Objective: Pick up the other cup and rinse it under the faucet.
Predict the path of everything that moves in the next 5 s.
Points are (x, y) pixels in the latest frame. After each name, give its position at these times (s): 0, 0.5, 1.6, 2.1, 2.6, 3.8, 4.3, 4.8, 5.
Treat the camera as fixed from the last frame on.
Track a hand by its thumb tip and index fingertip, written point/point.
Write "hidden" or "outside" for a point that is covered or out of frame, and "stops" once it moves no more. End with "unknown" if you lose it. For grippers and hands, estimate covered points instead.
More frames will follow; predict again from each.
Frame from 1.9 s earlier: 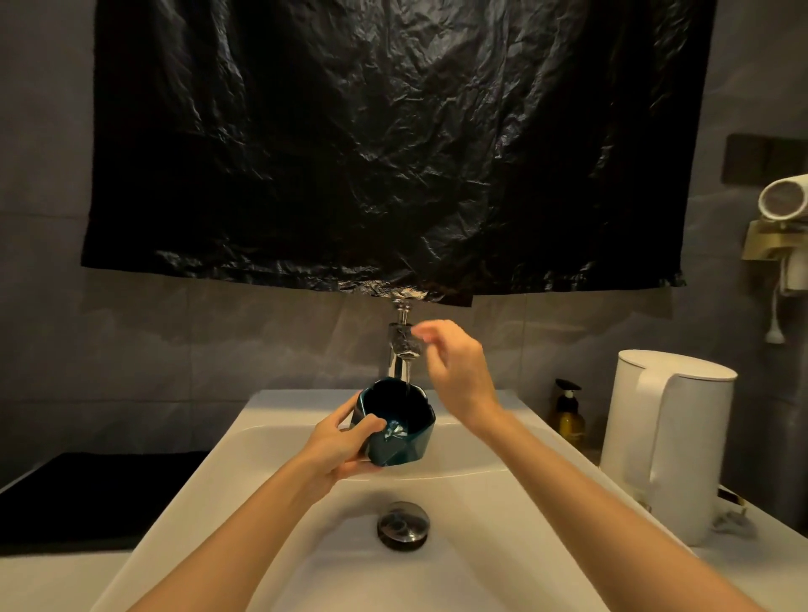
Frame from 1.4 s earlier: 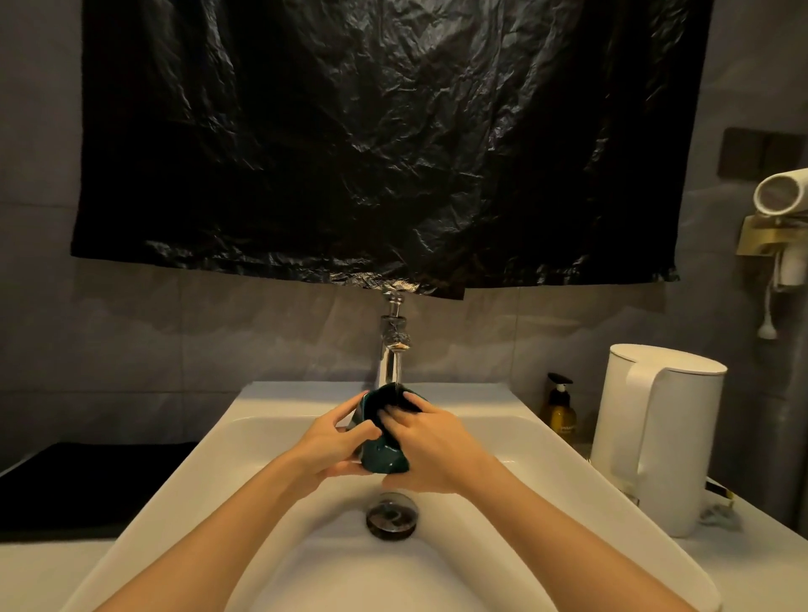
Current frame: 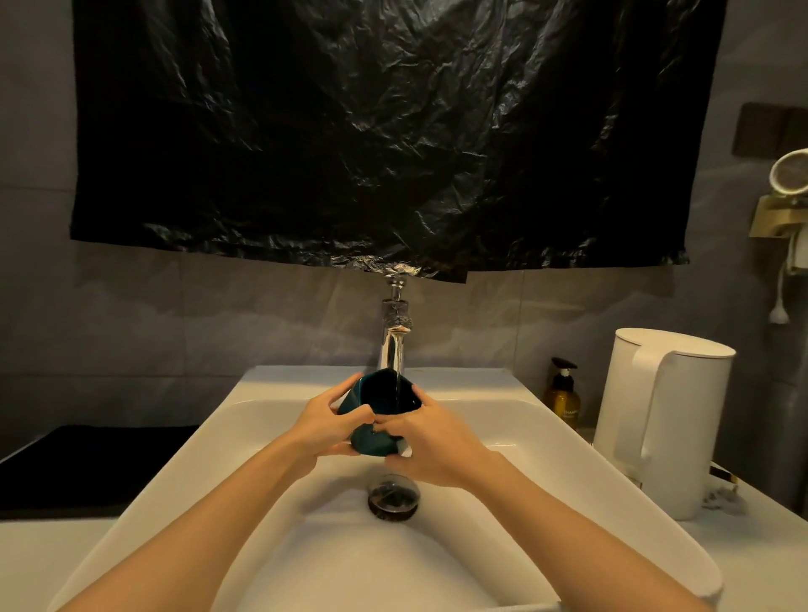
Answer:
dark teal faceted cup: (380, 411) (379, 405) (404, 426) (407, 420) (411, 407) (394, 419) (391, 418) (386, 405) (386, 401)
left hand: (374, 412)/(363, 374) (373, 408)/(360, 364) (388, 406)/(380, 403) (399, 415)/(391, 406) (404, 415)/(403, 399) (384, 390)/(390, 383) (381, 390)/(390, 382) (371, 379)/(373, 362) (372, 376)/(373, 359)
right hand: (387, 449)/(369, 419) (403, 431)/(390, 423) (422, 398)/(419, 385) (425, 394)/(422, 379) (432, 392)/(429, 380) (391, 458)/(378, 401) (379, 454)/(370, 418) (386, 433)/(378, 419) (390, 434)/(388, 425)

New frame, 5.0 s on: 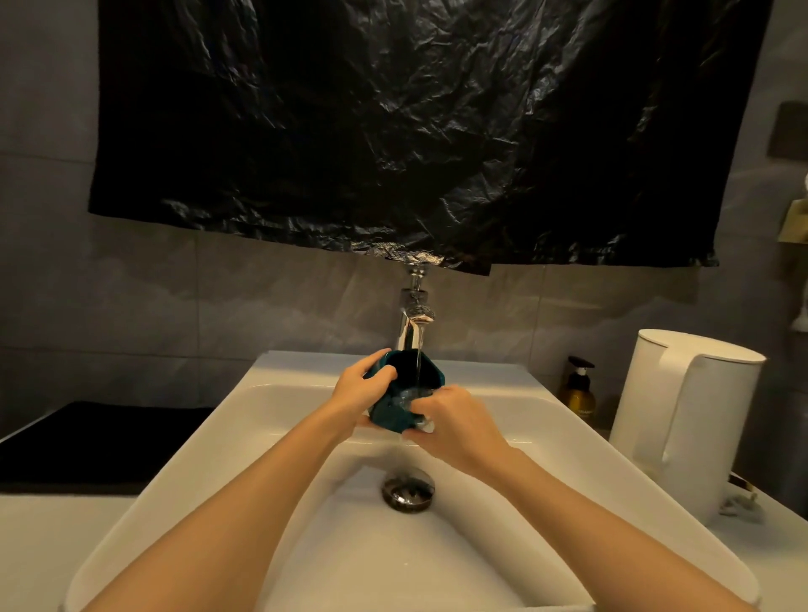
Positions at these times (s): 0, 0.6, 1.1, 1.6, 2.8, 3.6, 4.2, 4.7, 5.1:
dark teal faceted cup: (404, 391) (412, 402) (408, 406) (409, 410) (397, 397) (402, 383) (392, 425) (405, 395) (406, 410)
left hand: (391, 366)/(391, 348) (400, 382)/(407, 364) (399, 380)/(406, 367) (405, 383)/(412, 374) (392, 363)/(390, 345) (394, 360)/(395, 331) (396, 385)/(397, 397) (412, 380)/(403, 351) (404, 383)/(410, 361)
right hand: (408, 425)/(405, 415) (397, 440)/(390, 398) (396, 442)/(384, 406) (397, 446)/(401, 398) (398, 421)/(401, 421) (402, 415)/(415, 363) (412, 441)/(401, 402) (401, 396)/(414, 391) (425, 412)/(425, 410)

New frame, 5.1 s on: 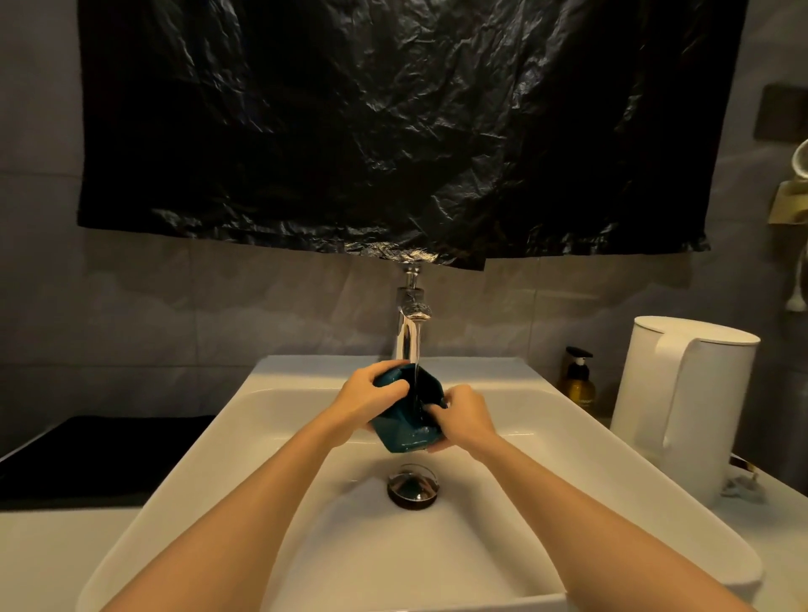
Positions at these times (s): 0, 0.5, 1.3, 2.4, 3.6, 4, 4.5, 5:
dark teal faceted cup: (407, 408) (391, 413) (405, 396) (388, 414) (400, 413) (399, 412) (405, 397) (399, 412)
left hand: (403, 381)/(409, 359) (394, 376)/(401, 363) (403, 377)/(403, 346) (384, 382)/(399, 370) (396, 380)/(408, 365) (395, 379)/(406, 365) (410, 373)/(401, 355) (395, 383)/(406, 375)
right hand: (426, 409)/(426, 407) (402, 430)/(392, 403) (397, 411)/(399, 394) (403, 433)/(396, 392) (422, 403)/(412, 406) (417, 411)/(406, 408) (412, 410)/(409, 406) (420, 417)/(418, 410)

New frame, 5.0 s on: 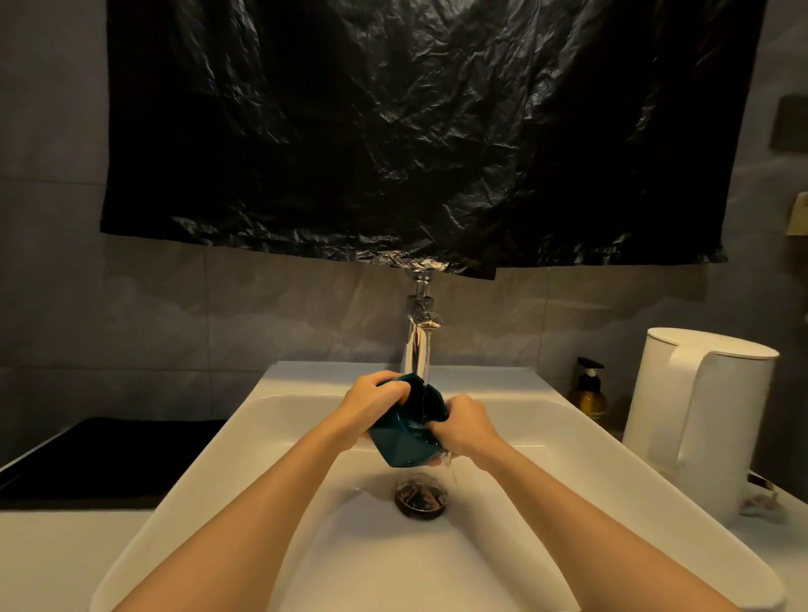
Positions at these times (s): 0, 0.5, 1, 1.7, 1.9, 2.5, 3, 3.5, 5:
dark teal faceted cup: (408, 420) (402, 424) (404, 408) (406, 419) (408, 411) (421, 426) (430, 421) (441, 435) (433, 400)
left hand: (404, 391)/(415, 383) (401, 390)/(413, 385) (396, 383)/(402, 366) (400, 381)/(411, 370) (401, 382)/(407, 388) (411, 398)/(404, 406) (440, 421)/(417, 405) (422, 401)/(435, 394) (417, 421)/(417, 400)
right hand: (429, 426)/(427, 419) (423, 433)/(411, 409) (411, 427)/(406, 414) (427, 417)/(416, 400) (436, 402)/(420, 386) (437, 399)/(427, 390) (449, 398)/(442, 384) (455, 400)/(460, 398) (463, 396)/(461, 382)

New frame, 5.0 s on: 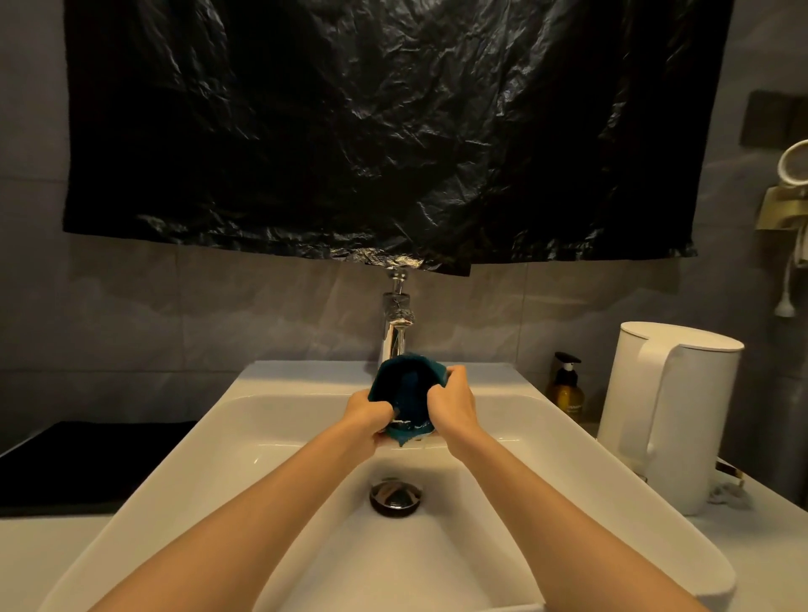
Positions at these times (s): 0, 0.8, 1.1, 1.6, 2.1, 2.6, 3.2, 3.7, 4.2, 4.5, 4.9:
dark teal faceted cup: (408, 397) (403, 395) (391, 400) (407, 404) (425, 389) (400, 381) (414, 397) (412, 397) (402, 408) (402, 405) (396, 405)
left hand: (392, 418)/(393, 398) (385, 409)/(378, 380) (395, 387)/(369, 375) (402, 411)/(383, 386) (394, 371)/(386, 390) (388, 357)/(390, 363) (410, 368)/(416, 369) (408, 363)/(415, 369) (406, 402)/(410, 391) (410, 401)/(413, 386) (409, 408)/(413, 387)
right hand: (437, 393)/(436, 379) (415, 396)/(419, 393) (399, 419)/(396, 396) (419, 424)/(407, 405) (438, 409)/(452, 382) (384, 409)/(419, 378) (411, 355)/(398, 379) (412, 360)/(405, 376) (392, 370)/(390, 382) (399, 366)/(391, 371) (395, 364)/(388, 372)

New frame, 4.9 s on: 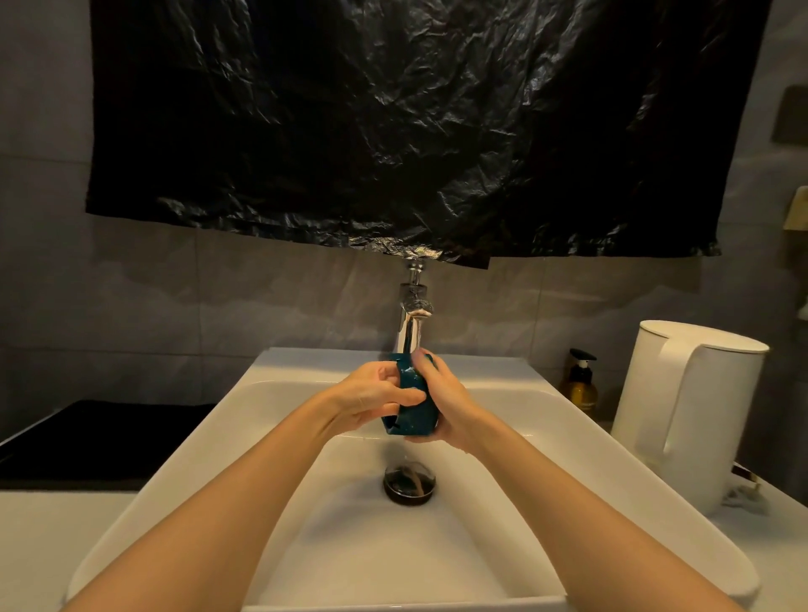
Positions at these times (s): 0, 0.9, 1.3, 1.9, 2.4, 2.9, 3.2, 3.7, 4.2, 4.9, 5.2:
dark teal faceted cup: (412, 395) (426, 393) (427, 387) (411, 400) (411, 393) (422, 398) (431, 395) (425, 394) (413, 392) (429, 388) (430, 390)
left hand: (426, 399)/(430, 378) (429, 356)/(432, 364) (421, 355)/(429, 359) (424, 403)/(419, 386) (428, 399)/(425, 377) (428, 352)/(429, 368) (433, 367)/(435, 369) (431, 379)/(436, 369) (430, 399)/(424, 375) (433, 355)/(437, 361) (432, 360)/(432, 364)
right hand: (412, 354)/(404, 362) (432, 350)/(408, 380) (429, 349)/(411, 374) (414, 365)/(403, 370) (414, 352)/(404, 359) (421, 352)/(404, 382) (438, 354)/(419, 379) (415, 356)/(413, 358) (414, 350)/(406, 354) (433, 349)/(412, 378) (432, 353)/(412, 382)

